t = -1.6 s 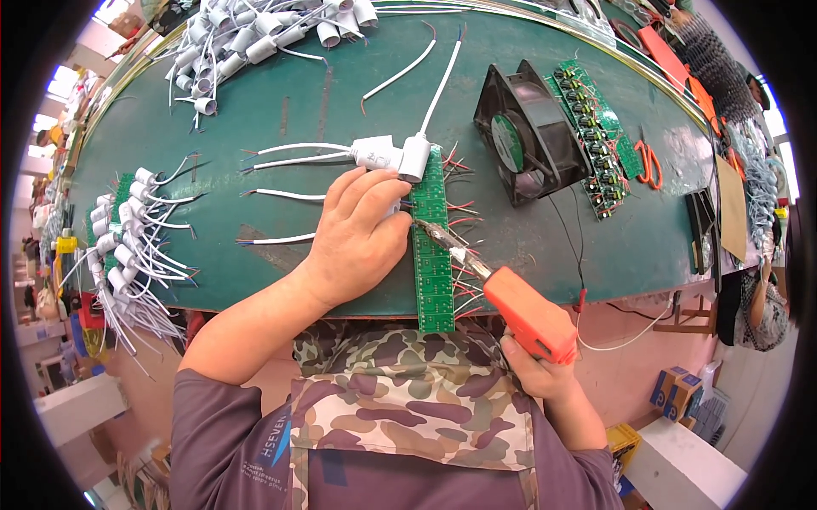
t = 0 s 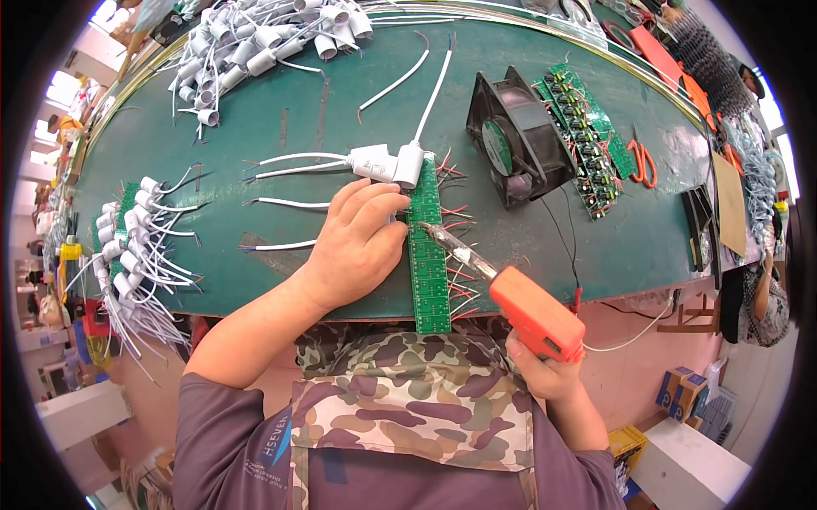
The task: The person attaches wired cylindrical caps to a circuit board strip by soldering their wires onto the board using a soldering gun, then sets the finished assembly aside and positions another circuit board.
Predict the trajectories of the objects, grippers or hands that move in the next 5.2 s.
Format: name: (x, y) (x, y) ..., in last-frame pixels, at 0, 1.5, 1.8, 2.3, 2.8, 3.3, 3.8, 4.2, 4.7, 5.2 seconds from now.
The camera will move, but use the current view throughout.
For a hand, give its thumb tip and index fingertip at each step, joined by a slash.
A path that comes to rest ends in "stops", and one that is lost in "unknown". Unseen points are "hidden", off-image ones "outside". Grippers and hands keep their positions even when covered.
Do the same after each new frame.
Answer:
orange soldering gun: (530, 310) (559, 315) (566, 328) (589, 354) (605, 354) (626, 329) (647, 326) (648, 322) (634, 308) (625, 292)
green circuit board strip: (428, 246) (428, 246) (428, 246) (428, 246) (428, 246) (412, 251) (421, 240) (406, 236) (391, 226) (391, 226)
white wired cylindrical cap: (387, 221) hidden hidden hidden (374, 231) (392, 213) (411, 194) (382, 193) (367, 181) (367, 181)
left hand: (394, 238)/(397, 231) (398, 236)/(398, 229) (400, 231)/(400, 224) (402, 222)/(403, 211) (376, 233)/(372, 211) (401, 186)/(409, 182) (453, 163)/(458, 134) (414, 153)/(395, 145) (364, 80)/(343, 72) (246, 41)/(235, 32)
right hand: (508, 346)/(517, 312) (528, 350)/(535, 324) (537, 360)/(548, 329) (549, 379)/(566, 349) (565, 374)/(588, 343) (582, 350)/(606, 318) (600, 345)/(624, 313) (601, 344)/(629, 307) (585, 329)/(620, 295) (575, 319)/(601, 283)

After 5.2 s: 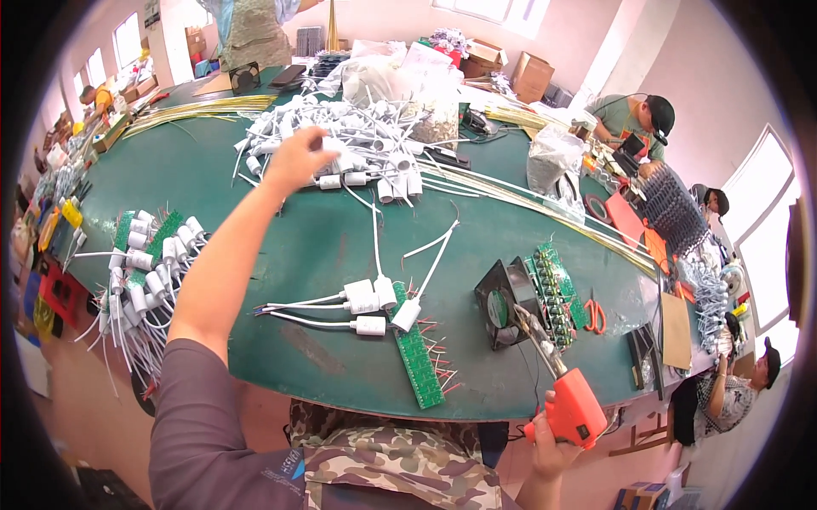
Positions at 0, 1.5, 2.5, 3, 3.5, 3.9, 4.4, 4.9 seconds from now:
orange soldering gun: (574, 403) (491, 386) (474, 374) (467, 371) (527, 386) (493, 401) stops
white wired cylindrical cap: hidden (409, 401) (405, 417) (399, 395) hidden hidden hidden hidden
left hand: (330, 155)/(323, 140) (426, 407)/(430, 397) (418, 421)/(423, 411) (405, 404)/(415, 399) (388, 351)/(390, 348) stops
right hand: (537, 424)/(557, 399) (452, 415)/(466, 389) (434, 413)/(443, 390) (433, 410)/(439, 388) (496, 427)/(504, 387) (474, 433)/(479, 406) stops

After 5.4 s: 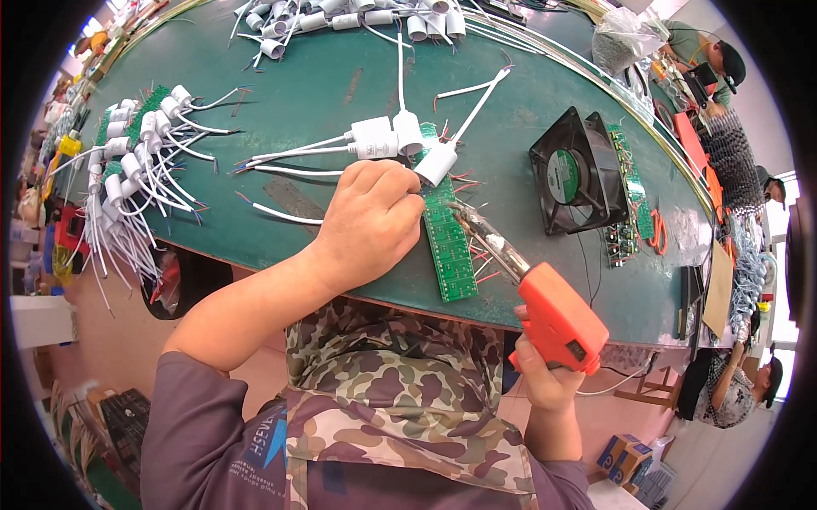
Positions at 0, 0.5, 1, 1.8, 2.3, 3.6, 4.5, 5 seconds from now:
orange soldering gun: (557, 311) (554, 315) (555, 318) (539, 307) (525, 306) (517, 307) (540, 314) (549, 318)
right hand: (519, 348)/(535, 309) (516, 351)/(539, 308) (517, 354)/(541, 311) (503, 345)/(524, 311) (493, 344)/(514, 315) (488, 340)/(519, 300) (505, 349)/(528, 311) (511, 355)/(534, 316)

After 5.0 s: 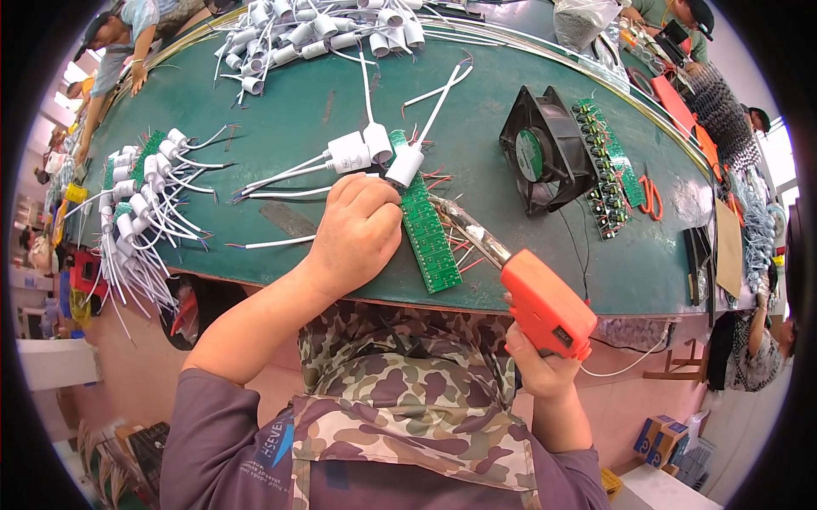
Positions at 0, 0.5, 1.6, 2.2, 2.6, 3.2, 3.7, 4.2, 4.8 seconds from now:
orange soldering gun: (543, 298) (560, 304) (601, 289) (580, 271) (569, 249) (566, 236) (539, 237) (525, 272) (543, 303)
white wired cylindrical cap: hidden hidden (237, 35) (466, 268) (464, 301) (439, 293) (441, 290) (434, 301) (383, 266)
left hand: (394, 222)/(392, 218) (360, 208)/(363, 188) (248, 37)/(231, 25) (471, 276)/(464, 239) (465, 309)/(466, 272) (446, 289)/(462, 271) (459, 311)/(465, 274) (444, 329)/(442, 301) (399, 293)/(407, 280)
right hand: (509, 340)/(526, 298) (521, 341)/(537, 304) (575, 339)/(559, 280) (486, 295)/(497, 260) (491, 292)/(516, 247) (499, 287)/(517, 246) (477, 290)/(497, 246) (461, 306)/(477, 278) (464, 321)/(472, 314)

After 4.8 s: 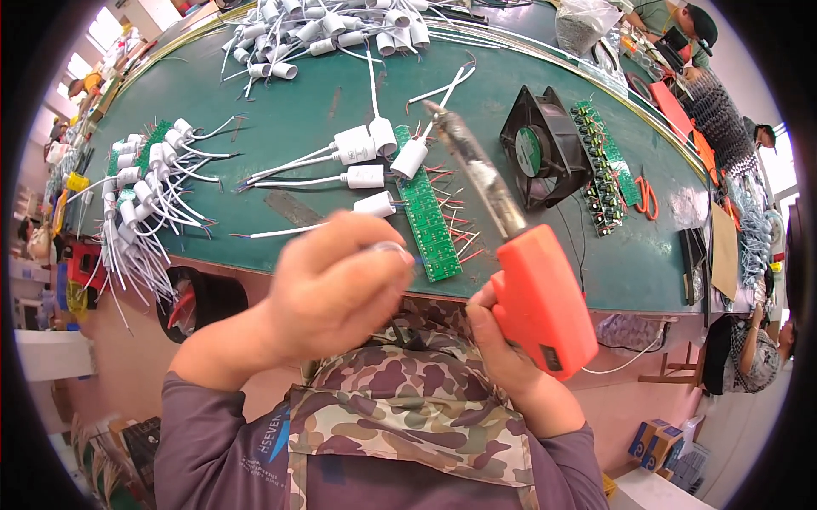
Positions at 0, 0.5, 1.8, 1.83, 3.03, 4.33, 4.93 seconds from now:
orange soldering gun: (540, 293) (545, 295) (536, 287) (536, 288) (516, 297) (512, 299) (529, 303)
white wired cylindrical cap: (387, 251) (381, 225) hidden hidden hidden hidden hidden
left hand: (401, 278)/(410, 263) (388, 241)/(395, 228) (391, 239)/(405, 223) stops
right hand: (463, 310)/(471, 304) (487, 311)/(496, 292) (502, 333)/(512, 290) (501, 335)/(513, 288) (492, 333)/(506, 298) (491, 335)/(506, 297) (503, 335)/(510, 308)

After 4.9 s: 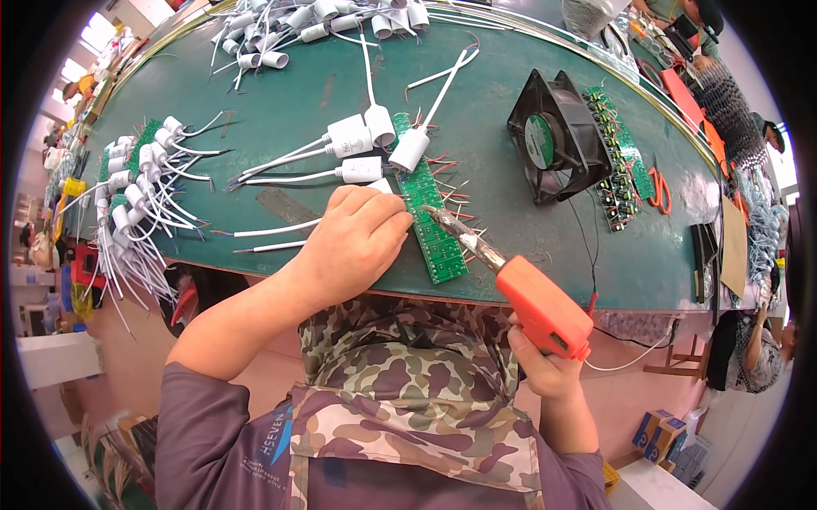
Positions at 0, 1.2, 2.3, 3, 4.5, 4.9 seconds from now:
orange soldering gun: (539, 302) (534, 299) (521, 303) (546, 304) (576, 297) (578, 293)
white wired cylindrical cap: hidden (388, 218) (388, 220) (387, 221) (406, 193) (407, 195)
left hand: (393, 237)/(408, 220) (393, 234)/(403, 221) (388, 236)/(400, 223) (391, 238)/(401, 223) (378, 183)/(410, 165) (268, 63)/(284, 44)
right hand: (511, 335)/(519, 308) (506, 335)/(528, 293) (499, 339)/(518, 297) (519, 336)/(530, 307) (540, 331)/(555, 297) (542, 328)/(558, 292)

